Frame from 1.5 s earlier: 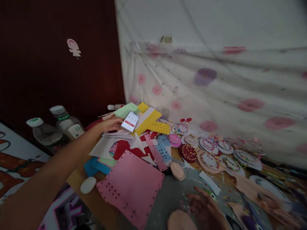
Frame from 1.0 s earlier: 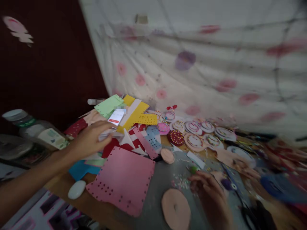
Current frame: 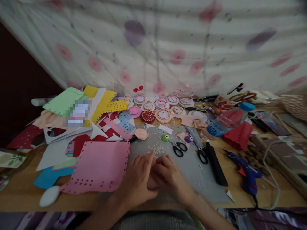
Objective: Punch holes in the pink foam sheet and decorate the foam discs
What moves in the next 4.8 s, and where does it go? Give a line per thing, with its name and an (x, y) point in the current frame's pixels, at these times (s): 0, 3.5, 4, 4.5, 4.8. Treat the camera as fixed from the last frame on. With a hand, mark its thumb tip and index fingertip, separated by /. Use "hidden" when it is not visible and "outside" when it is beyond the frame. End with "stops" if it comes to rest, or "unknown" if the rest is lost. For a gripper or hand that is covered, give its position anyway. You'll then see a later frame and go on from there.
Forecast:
large peach foam disc: (153, 177) hidden (154, 176) (144, 180) (147, 189)

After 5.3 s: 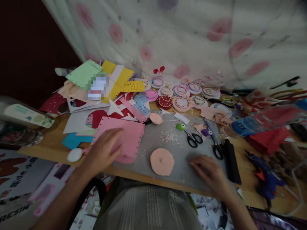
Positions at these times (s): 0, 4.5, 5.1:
large peach foam disc: (162, 162) (162, 162) (139, 137)
pink sheet with punched holes: (120, 138) (107, 171) (97, 188)
small green hole punch: (180, 127) (183, 162) (152, 140)
left hand: (124, 144)/(127, 131) (97, 149)/(97, 145) (84, 167)/(86, 166)
right hand: (192, 164)/(190, 165) (175, 169)/(176, 155) (141, 148)/(146, 133)

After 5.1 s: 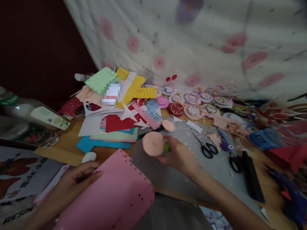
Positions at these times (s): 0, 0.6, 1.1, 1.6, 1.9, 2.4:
large peach foam disc: (153, 144) (137, 133) stops
pink sheet with punched holes: (113, 195) (155, 197) (175, 189) (181, 187) (194, 206) (185, 206)
small green hole punch: (167, 148) (190, 164) (221, 170) (220, 170) (222, 162) (222, 162)
left hand: (103, 172)/(102, 171) (154, 164)/(152, 166) (156, 153)/(154, 154) (154, 167)/(156, 168) (176, 179)/(176, 185) (179, 189)/(164, 201)
right hand: (156, 155)/(161, 140) (175, 163)/(182, 168) (207, 167)/(209, 171) (212, 167)/(209, 159) (226, 205)/(209, 177) (204, 206)/(209, 218)

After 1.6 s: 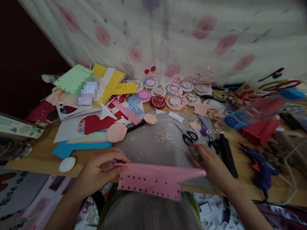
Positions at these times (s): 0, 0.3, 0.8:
pink sheet with punched holes: (153, 180) (160, 197) (157, 197)
small green hole punch: (197, 157) (193, 148) (193, 148)
left hand: (125, 165)/(128, 165) (145, 173)/(146, 179) (149, 182)/(136, 196)
right hand: (190, 154)/(188, 147) (191, 190)/(179, 165) (175, 194)/(181, 204)

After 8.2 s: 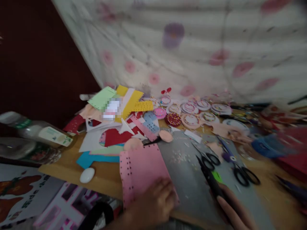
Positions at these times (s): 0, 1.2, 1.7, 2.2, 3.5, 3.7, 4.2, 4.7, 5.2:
black utility knife: hidden outside outside outside (202, 227) (202, 226) (205, 225) (198, 213) (190, 196)
left hand: (175, 209)/(176, 194) (164, 206)/(176, 198) (174, 195)/(174, 184) (178, 199)/(168, 166) (170, 195)/(167, 166) stops

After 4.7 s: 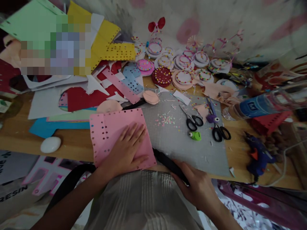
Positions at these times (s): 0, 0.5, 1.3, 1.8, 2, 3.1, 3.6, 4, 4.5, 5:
pink sheet with punched holes: (121, 140) (121, 140) (122, 145) (122, 146) (122, 147) (124, 150) (124, 150) (124, 150) (124, 150) (125, 159)
black utility knife: (172, 167) (167, 155) (181, 146) (184, 165) (174, 169) (167, 153) (163, 143) (158, 131) (180, 132) (228, 149)
right hand: (174, 173)/(171, 162) (171, 161)/(169, 151) (181, 153)/(181, 144) (185, 173)/(182, 162) (179, 177)/(174, 167) (170, 158)/(167, 149) (165, 148)/(164, 139) (161, 136)/(161, 128) (182, 138)/(181, 130) (218, 154)/(217, 146)

